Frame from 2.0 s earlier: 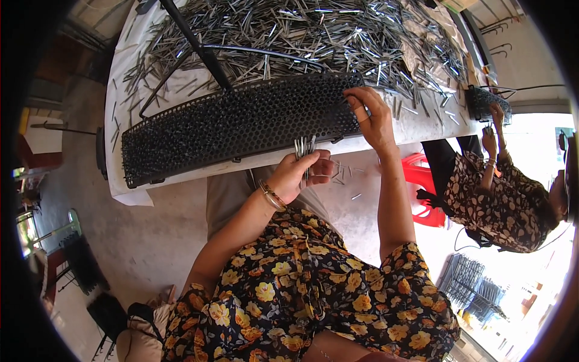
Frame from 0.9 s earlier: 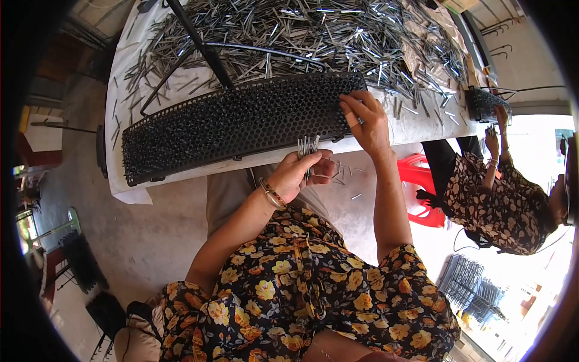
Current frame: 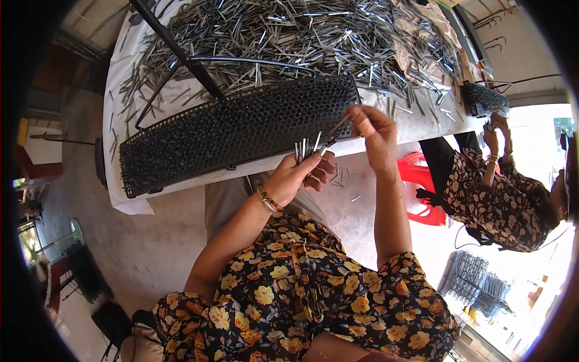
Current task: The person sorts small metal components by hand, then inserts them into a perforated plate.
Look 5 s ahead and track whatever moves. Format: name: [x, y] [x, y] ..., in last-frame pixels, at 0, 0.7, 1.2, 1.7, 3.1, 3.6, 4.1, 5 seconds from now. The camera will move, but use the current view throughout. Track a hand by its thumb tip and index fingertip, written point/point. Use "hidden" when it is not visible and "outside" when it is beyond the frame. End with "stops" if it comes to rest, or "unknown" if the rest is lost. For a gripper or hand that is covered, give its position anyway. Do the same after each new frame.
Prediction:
right hand: [352, 112]/[346, 109] [342, 105]/[343, 94] [343, 106]/[342, 97] [320, 140]/[320, 137] [354, 99]/[353, 93] [348, 102]/[346, 93] [348, 105]/[343, 95] [344, 97]/[344, 93]

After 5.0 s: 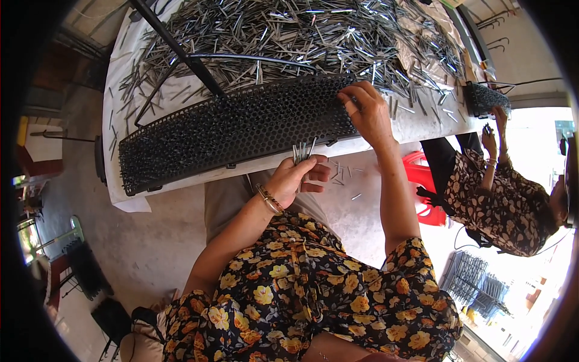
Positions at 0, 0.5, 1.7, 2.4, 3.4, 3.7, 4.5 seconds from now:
left hand: [313, 157]/[325, 160] [314, 152]/[325, 154] [318, 152]/[331, 150] [313, 154]/[326, 154] [322, 153]/[334, 154] stops
right hand: [345, 96]/[346, 92] [373, 90]/[373, 87] [328, 135]/[325, 129] [363, 85]/[364, 79] [345, 96]/[346, 95] [348, 93]/[349, 88] [352, 82]/[353, 76]

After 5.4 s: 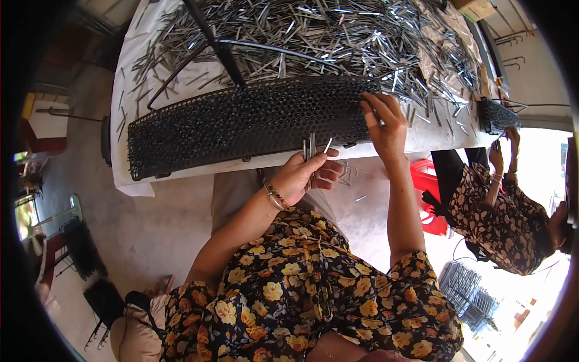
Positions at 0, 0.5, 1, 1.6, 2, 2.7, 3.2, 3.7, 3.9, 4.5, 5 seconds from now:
bunch of thin metal strips: [312, 151] [272, 170] [255, 167] [250, 163] [251, 163] [250, 165] [256, 159] [262, 161] [263, 161] [261, 164] [266, 169]
left hand: [323, 153]/[337, 155] [284, 176]/[300, 179] [264, 171]/[283, 172] [260, 161]/[277, 161] [258, 162]/[278, 160] [256, 164]/[273, 162] [262, 158]/[278, 154] [268, 162]/[283, 159] [267, 164]/[283, 160] [266, 163]/[283, 159] [272, 169]/[289, 166]
right hand: [364, 105]/[366, 97] [281, 165]/[281, 161] [266, 151]/[269, 147] [255, 127]/[253, 117] [258, 127]/[255, 117] [255, 137]/[257, 125] [273, 121]/[274, 115] [271, 120]/[269, 109] [267, 125]/[265, 114] [271, 140]/[272, 135] [280, 119]/[277, 111]

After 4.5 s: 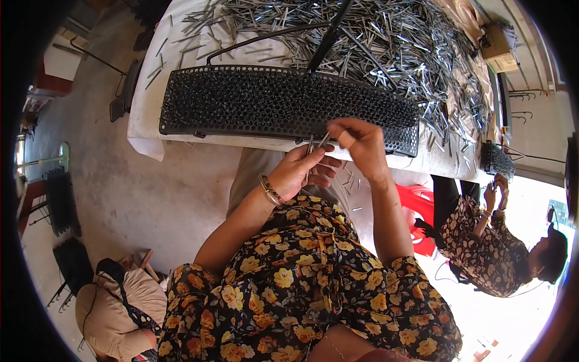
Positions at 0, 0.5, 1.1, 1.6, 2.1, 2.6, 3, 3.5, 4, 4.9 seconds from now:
left hand: [319, 149]/[333, 150] [321, 156]/[334, 158] [323, 155]/[338, 162] [319, 150]/[334, 155] [317, 148]/[331, 151] [315, 146]/[326, 148] [318, 149]/[332, 150] [325, 155]/[338, 159] unknown
right hand: [333, 129]/[332, 125] [344, 113]/[344, 105] [341, 116]/[342, 110] [341, 115]/[342, 109] [340, 116]/[340, 106] [341, 118]/[339, 106] [339, 126]/[340, 116] [358, 113]/[357, 107] [350, 120]/[351, 112] [351, 120]/[351, 112]

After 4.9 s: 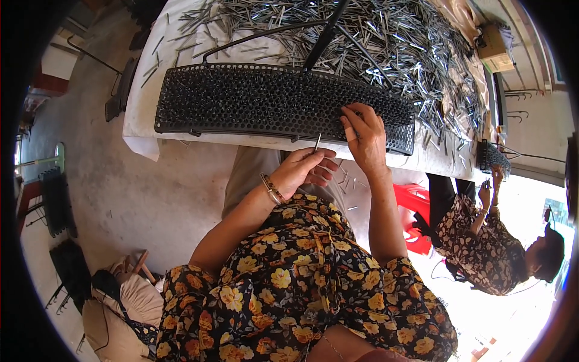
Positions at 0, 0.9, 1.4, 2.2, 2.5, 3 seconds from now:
left hand: [321, 152]/[334, 156] [302, 157]/[311, 153] [295, 158]/[305, 152] [284, 122]/[296, 113] [271, 110]/[284, 103] [304, 94]/[316, 85]
right hand: [347, 119]/[347, 110] [312, 106]/[313, 99] [300, 115]/[302, 107] [302, 116]/[306, 110] [301, 118]/[302, 111] [336, 119]/[337, 113]

